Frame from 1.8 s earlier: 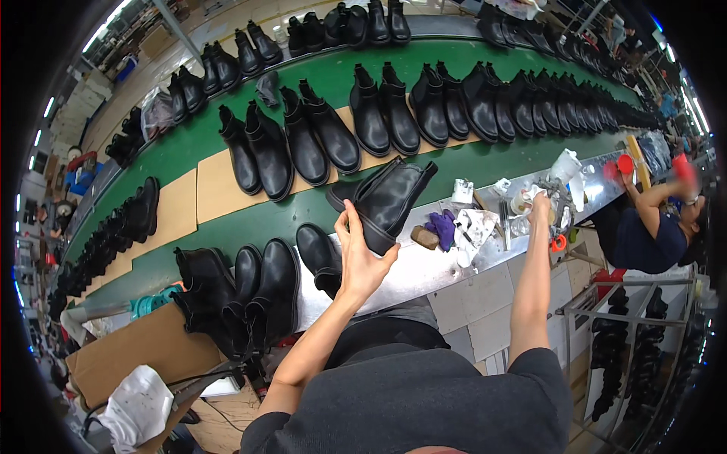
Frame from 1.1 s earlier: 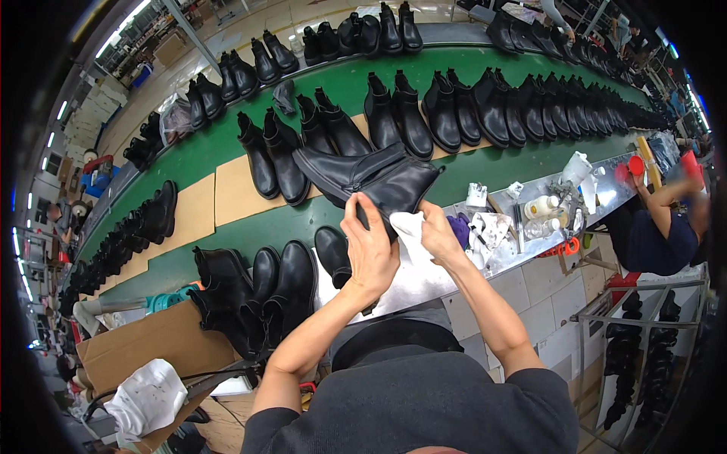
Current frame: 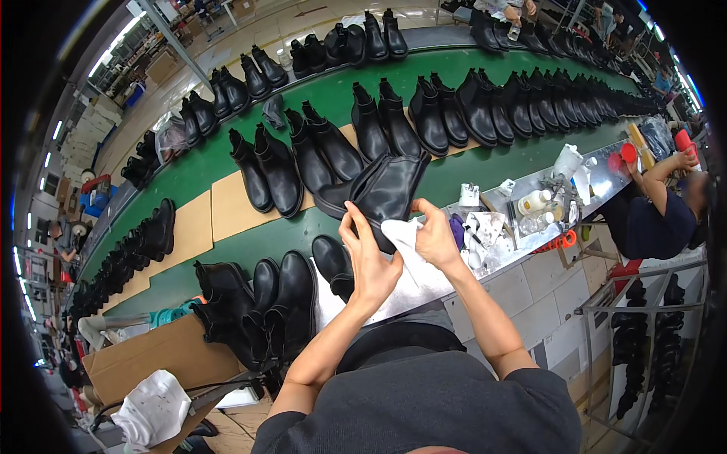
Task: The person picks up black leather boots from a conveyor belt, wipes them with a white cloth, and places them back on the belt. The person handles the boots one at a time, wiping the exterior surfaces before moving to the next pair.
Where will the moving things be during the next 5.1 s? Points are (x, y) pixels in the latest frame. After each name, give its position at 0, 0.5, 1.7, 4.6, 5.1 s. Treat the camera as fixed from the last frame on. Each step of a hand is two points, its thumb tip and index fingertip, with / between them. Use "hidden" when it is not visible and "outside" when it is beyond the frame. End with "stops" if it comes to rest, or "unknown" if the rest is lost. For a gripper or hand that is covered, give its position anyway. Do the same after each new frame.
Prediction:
black leather ankle boot: (378, 193) (360, 181) (383, 215) hidden hidden
white wiping cloth: (407, 245) (396, 218) (426, 243) (484, 231) (484, 231)
purple cloth: (457, 232) (457, 232) (457, 232) (357, 243) (359, 240)
left hand: (399, 246)/(343, 204) (386, 241)/(360, 195) (397, 252)/(366, 224) unknown
right hand: (392, 225)/(401, 212) (406, 197)/(407, 197) (417, 226)/(411, 220) (359, 242)/(358, 237) (358, 237)/(358, 234)

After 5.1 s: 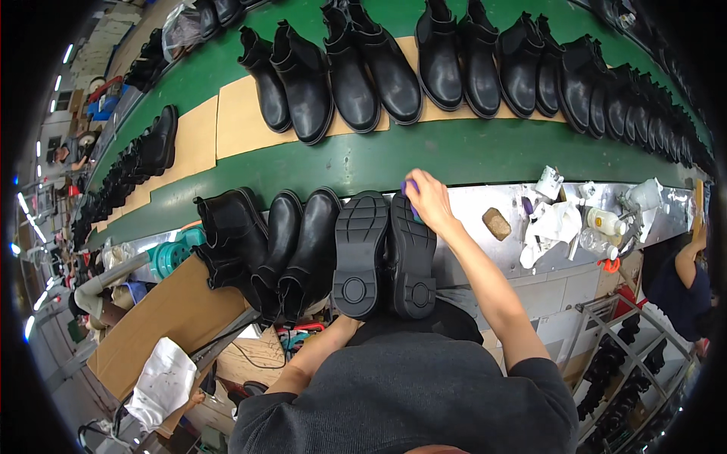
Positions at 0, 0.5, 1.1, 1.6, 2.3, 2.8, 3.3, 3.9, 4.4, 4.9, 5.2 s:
black leather ankle boot: hidden hidden (148, 120) (168, 142) stops
black leather ankle boot: (303, 86) (303, 86) (303, 86) (303, 86) (255, 48) (367, 206) (384, 209) (405, 241) (365, 201) (362, 212) (345, 262)
black leather ankle boot: (266, 82) (266, 82) (266, 82) (266, 82) (283, 92) (422, 232) (433, 220) (424, 224) (413, 229) (421, 221) (466, 228)
purple cloth: (410, 195) (456, 171) (516, 206) stops
right hand: (409, 190)/(410, 185) (456, 163)/(458, 157) (418, 247)/(421, 209) (426, 273)/(418, 226) (417, 255)/(413, 215) (453, 253)/(444, 243) (451, 209)/(443, 218) unknown

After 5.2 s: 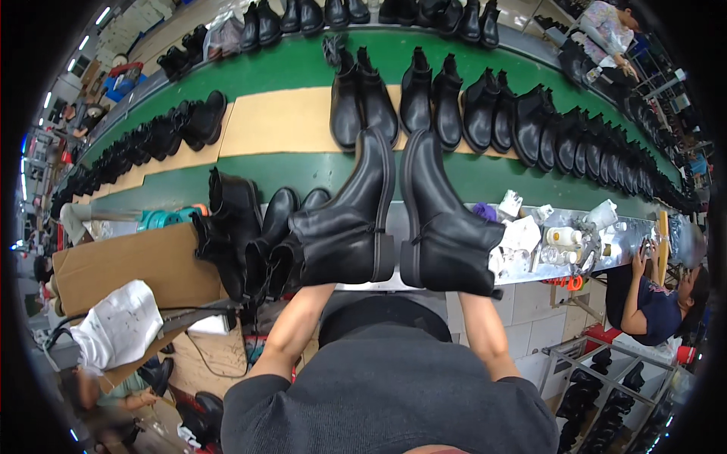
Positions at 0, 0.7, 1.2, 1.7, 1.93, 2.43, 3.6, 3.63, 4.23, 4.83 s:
black leather ankle boot: (350, 221) (378, 219) (381, 163) (385, 165) (369, 212) (378, 218) stops
black leather ankle boot: (443, 225) (440, 210) (429, 169) (432, 165) (435, 169) (440, 204) (463, 183) (463, 183) (455, 187) (449, 214)
purple-handled pen tool: hidden hidden hidden hidden hidden hidden (498, 232) (500, 232) (518, 235) (489, 255)
left hand: (321, 207)/(333, 208) (357, 240)/(352, 193) (347, 178)/(378, 177) (351, 186)/(381, 190) (343, 226)/(363, 220) (435, 253)/(409, 190) (465, 238)/(446, 181) (466, 239)/(448, 182) (466, 243)/(440, 184) (402, 254)/(391, 243)
right hand: (456, 199)/(425, 208) (452, 195)/(463, 197) (454, 169)/(425, 175) (454, 170)/(435, 185) (457, 178)/(436, 190) (453, 237)/(451, 239) (464, 227)/(471, 217) (465, 227)/(472, 218) (481, 232)/(486, 229) (466, 242)/(463, 240)

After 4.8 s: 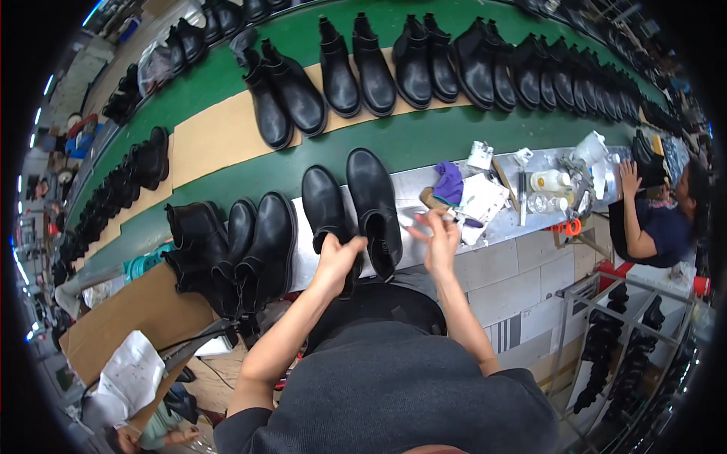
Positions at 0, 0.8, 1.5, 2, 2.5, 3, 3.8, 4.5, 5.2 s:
black leather ankle boot: (326, 213) (316, 232) (312, 237) (330, 234) (311, 259) (297, 257) (314, 240) (193, 208) (188, 107)
black leather ankle boot: (374, 210) (374, 210) (384, 218) (378, 221) (398, 241) (410, 233) (365, 224) (286, 191) (202, 120)
left hand: (364, 240)/(355, 229) (271, 237)/(306, 230) (330, 246)/(339, 250) (348, 203)/(300, 187) (331, 204)/(329, 189) (300, 191)/(329, 176) (333, 196)/(306, 183) (235, 222)/(221, 222) (179, 118)/(168, 123)
right hand: (434, 211)/(432, 209) (362, 241)/(394, 193) (436, 219)/(428, 202) (362, 209)/(394, 164) (378, 204)/(379, 198) (396, 172)/(373, 186) (372, 198)/(387, 189) (395, 212)/(398, 204) (390, 263)/(395, 222)

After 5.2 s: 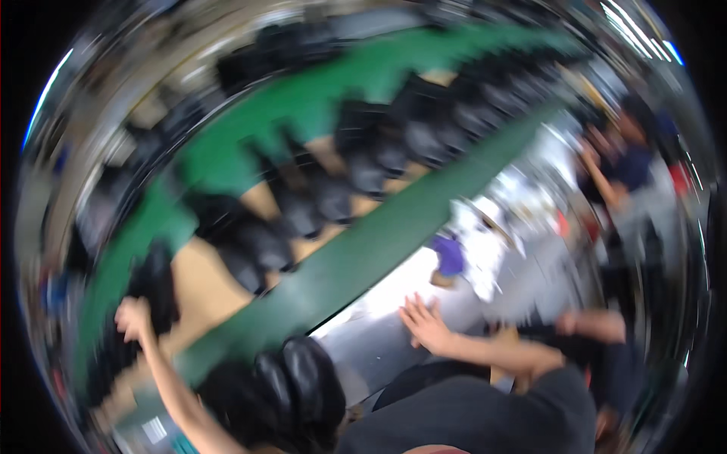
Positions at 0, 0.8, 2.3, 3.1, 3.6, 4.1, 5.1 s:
black leather ankle boot: (145, 293) hidden (140, 346) stops
black leather ankle boot: (160, 286) hidden (152, 333) stops
black leather ankle boot: (259, 236) (235, 255) (388, 363) (336, 346) (349, 372) (369, 388) (377, 392)
black leather ankle boot: (231, 252) (214, 284) (363, 282) (389, 332) (420, 307) (400, 301) (384, 310)
left hand: (139, 299)/(130, 306) (171, 225)/(163, 225) (311, 392)/(344, 359) (326, 353)/(342, 323) (332, 361)/(359, 346) (353, 378)/(324, 341) (316, 358)/(343, 331)
right hand: (415, 344)/(403, 310) (371, 318)/(368, 304) (406, 294)/(388, 323) (414, 316)/(399, 286) (415, 291)/(397, 312) (406, 272)/(402, 262) (396, 283)/(378, 293)

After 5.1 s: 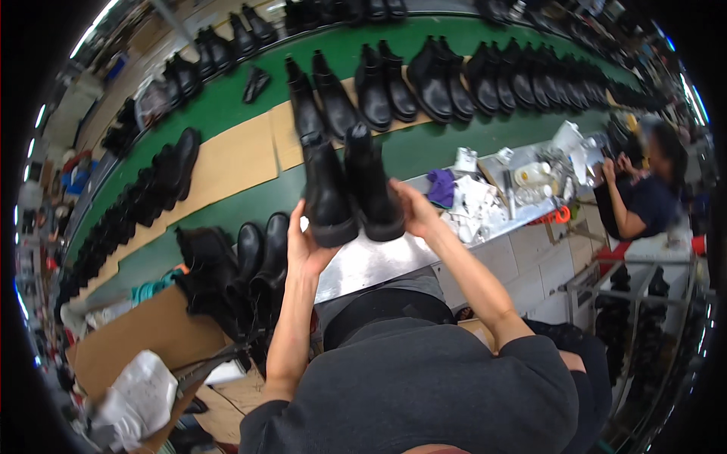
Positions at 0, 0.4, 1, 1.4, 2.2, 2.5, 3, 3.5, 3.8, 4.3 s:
black leather ankle boot: (327, 191) (337, 201) (349, 226) stops
black leather ankle boot: (373, 185) (387, 212) (389, 212) (389, 212) (387, 214) (386, 214) (392, 194) (393, 188) (395, 171) (400, 170)
white wiping cloth: (474, 207) (474, 207) (474, 207) (476, 203) (481, 205) (488, 208) (527, 216) (543, 216) (539, 209) (542, 206)
left hand: (301, 201)/(333, 195) (305, 214)/(342, 209) (304, 283)/(299, 269) (399, 286)/(397, 280) (402, 278)/(377, 239) (404, 273)/(376, 234) (404, 226)/(361, 204) (399, 239)/(358, 197) (414, 217)/(363, 185) (421, 220)/(369, 182)
right hand: (394, 179)/(377, 188) (410, 227)/(409, 220) (484, 187)/(486, 186) (486, 212)/(488, 213) (483, 225)/(515, 209) (498, 231)/(518, 218) (534, 219)/(544, 197) (552, 205)/(550, 198) (543, 194)/(540, 190) (545, 198)/(540, 192)

